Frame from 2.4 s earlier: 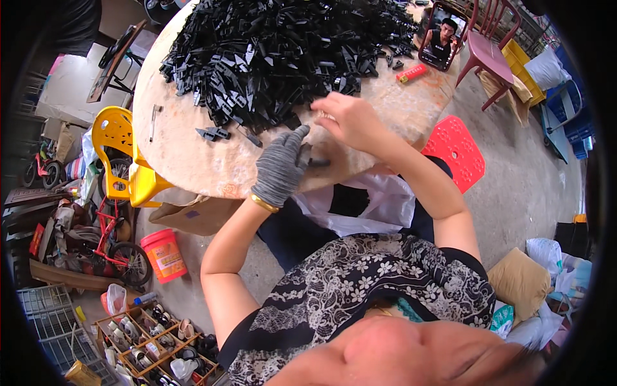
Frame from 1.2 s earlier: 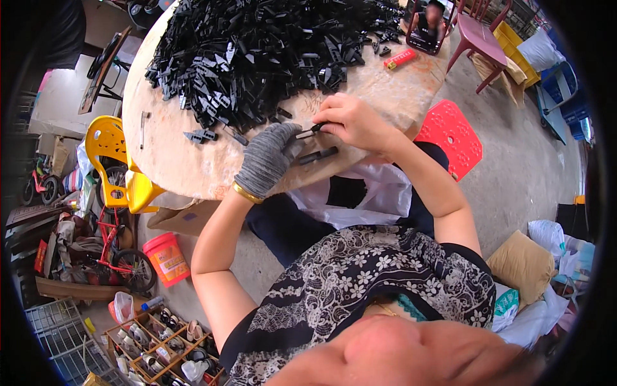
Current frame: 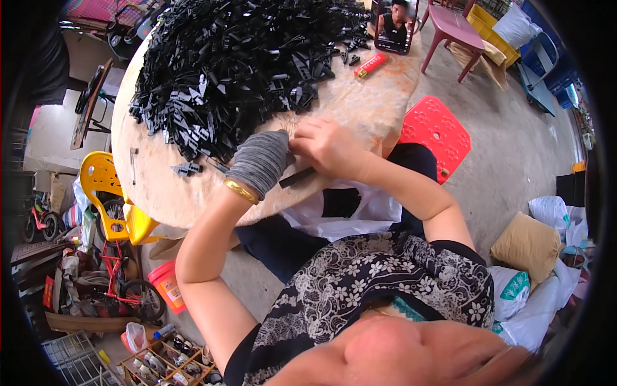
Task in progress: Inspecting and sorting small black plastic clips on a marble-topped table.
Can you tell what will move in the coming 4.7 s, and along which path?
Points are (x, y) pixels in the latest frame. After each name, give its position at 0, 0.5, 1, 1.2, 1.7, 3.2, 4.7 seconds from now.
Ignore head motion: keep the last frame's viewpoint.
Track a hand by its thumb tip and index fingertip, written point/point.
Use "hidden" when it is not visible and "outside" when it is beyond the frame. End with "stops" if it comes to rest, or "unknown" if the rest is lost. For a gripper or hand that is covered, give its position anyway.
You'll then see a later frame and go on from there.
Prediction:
black plastic clip: hidden hidden (303, 160) (287, 180) (279, 185) stops
black plastic clip: hidden hidden hidden hidden hidden (276, 151) (312, 179)
left hand: (291, 156)/(280, 150) (296, 155)/(288, 142) (309, 180)/(298, 138) (253, 164)/(243, 154) (221, 164)/(214, 169) (277, 163)/(265, 152) (241, 156)/(240, 137)
right hand: (300, 152)/(299, 148) (302, 153)/(302, 147) (305, 163)/(292, 146) (310, 166)/(303, 156) (273, 142)/(267, 142) (281, 158)/(280, 151) (257, 145)/(254, 142)

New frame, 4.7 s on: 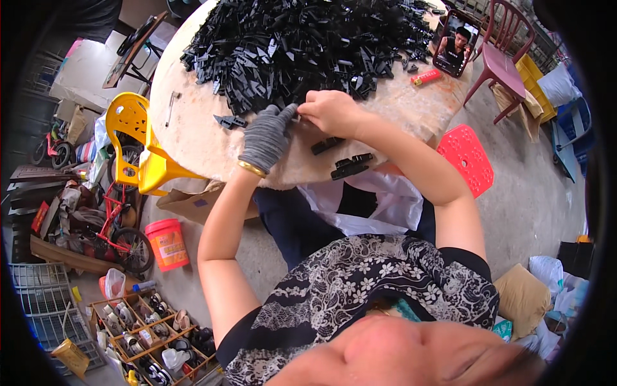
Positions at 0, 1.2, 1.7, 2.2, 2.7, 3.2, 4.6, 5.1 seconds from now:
black plastic clip: hidden (318, 128) (323, 129) (318, 131) (318, 132) (318, 132) (340, 125) (340, 140)
left hand: (287, 125)/(290, 108) (287, 141)/(281, 134) (293, 141)/(284, 126) (305, 146)/(299, 134) (308, 141)/(304, 132) (310, 135)/(300, 130) (333, 148)/(336, 114) (309, 106)/(290, 101)
right hand: (306, 119)/(304, 115) (316, 136)/(313, 128) (327, 134)/(322, 127) unknown

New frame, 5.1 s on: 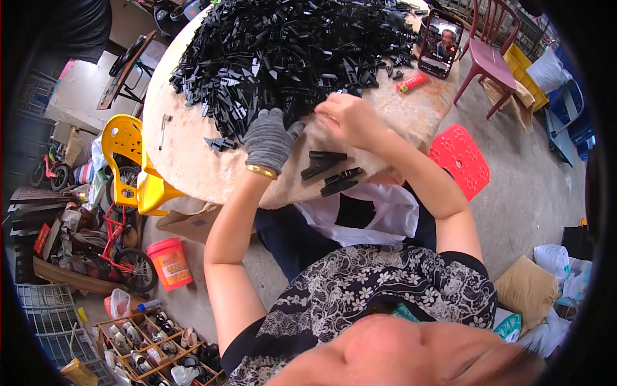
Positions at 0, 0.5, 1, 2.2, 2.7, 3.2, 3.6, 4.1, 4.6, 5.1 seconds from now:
black plastic clip: hidden hidden (291, 145) (304, 146) (306, 145) (308, 144) (309, 144) (304, 158) (324, 154) (324, 154)
left hand: (296, 122)/(277, 118) (278, 141)/(282, 128) (284, 157)/(281, 146) (295, 157)/(293, 148) (302, 144)/(297, 142) (305, 151)/(292, 142) (305, 158)/(299, 119) (270, 124)/(260, 110) (261, 124)/(252, 120) (287, 165)/(291, 151)
right hand: (322, 120)/(320, 115) (310, 108)/(308, 105) (312, 145)/(303, 137) (315, 146)/(310, 140) (313, 146)/(317, 139) (310, 146)/(314, 140) (310, 155)/(302, 140) (312, 161)/(314, 152) (301, 99)/(296, 86) (298, 112)/(290, 108)

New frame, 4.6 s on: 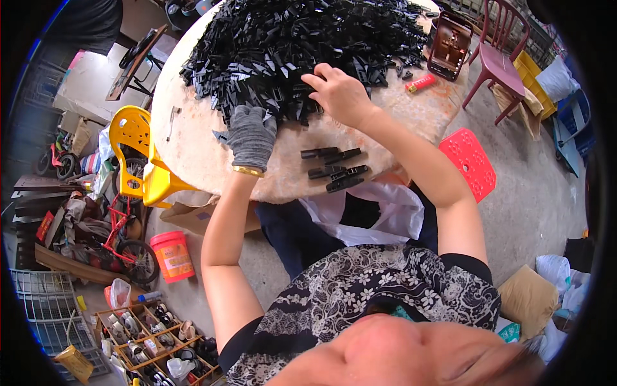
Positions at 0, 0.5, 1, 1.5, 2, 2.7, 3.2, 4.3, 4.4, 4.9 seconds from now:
black plastic clip: hidden hidden (311, 133) (306, 133) (311, 133) (315, 140) (317, 136) (326, 134) stops
left hand: (271, 119)/(262, 114) (295, 160)/(299, 146) (306, 143)/(307, 127) (302, 143)/(303, 128) (304, 143)/(302, 131) (301, 156)/(305, 141) (306, 145)/(302, 136) (320, 141)/(309, 130) (317, 142)/(307, 130) (316, 145)/(317, 129)
right hand: (311, 95)/(307, 81) (308, 108)/(300, 103) (322, 115)/(314, 106) (315, 106)/(313, 100) (325, 133)/(321, 125) (322, 144)/(318, 136) (329, 137)/(319, 127) (331, 139)/(334, 132) (326, 140)/(328, 134) (330, 139)/(326, 132)

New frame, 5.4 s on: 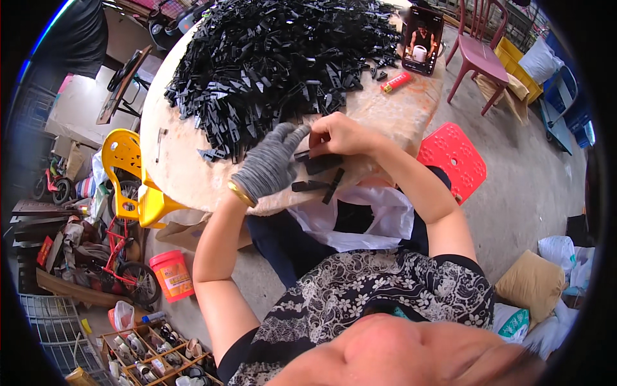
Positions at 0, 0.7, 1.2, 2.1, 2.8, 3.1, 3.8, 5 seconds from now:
black plastic clip: hidden (332, 94) (321, 131) (308, 137) (311, 136) (313, 133) (308, 129) (309, 146)
left hand: (293, 160)/(305, 124) (294, 103)/(289, 89) (287, 144)/(284, 127) (300, 146)/(297, 134) (304, 141)/(299, 135) (308, 138)/(300, 132) (309, 139)/(308, 124) (288, 120)/(289, 107)
right hand: (312, 156)/(314, 147) (331, 100)/(327, 94) (322, 132)/(315, 127) (320, 136)/(316, 131) (321, 140)/(316, 131) (319, 135)/(320, 130) (316, 134)/(313, 130) (333, 114)/(333, 106)

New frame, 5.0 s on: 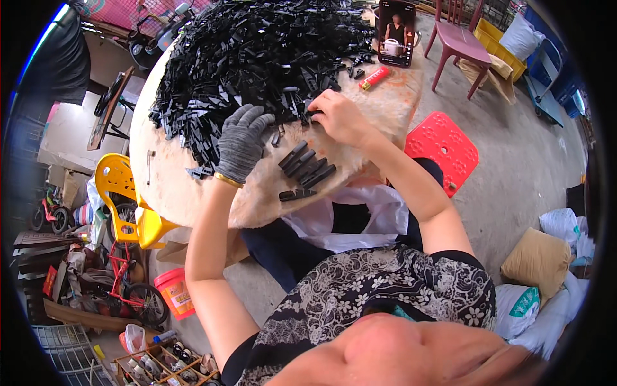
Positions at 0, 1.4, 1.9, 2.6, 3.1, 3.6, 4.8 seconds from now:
black plastic clip: (308, 114) (291, 152) (292, 150) (293, 147) (294, 157) (302, 163) (302, 163)
black plastic clip: hidden hidden hidden hidden hidden (307, 116) (291, 145)
left hand: (270, 129)/(270, 116) (285, 160)/(280, 151) (294, 153)/(285, 147) (289, 157)/(290, 122) (297, 162)/(287, 133) (273, 130)/(280, 117) (287, 152)/(287, 142)
right hand: (314, 118)/(313, 110) (304, 150)/(294, 144) (299, 150)/(294, 144) (303, 151)/(295, 142) (308, 156)/(305, 148) (315, 121)/(311, 111) (307, 153)/(299, 146)

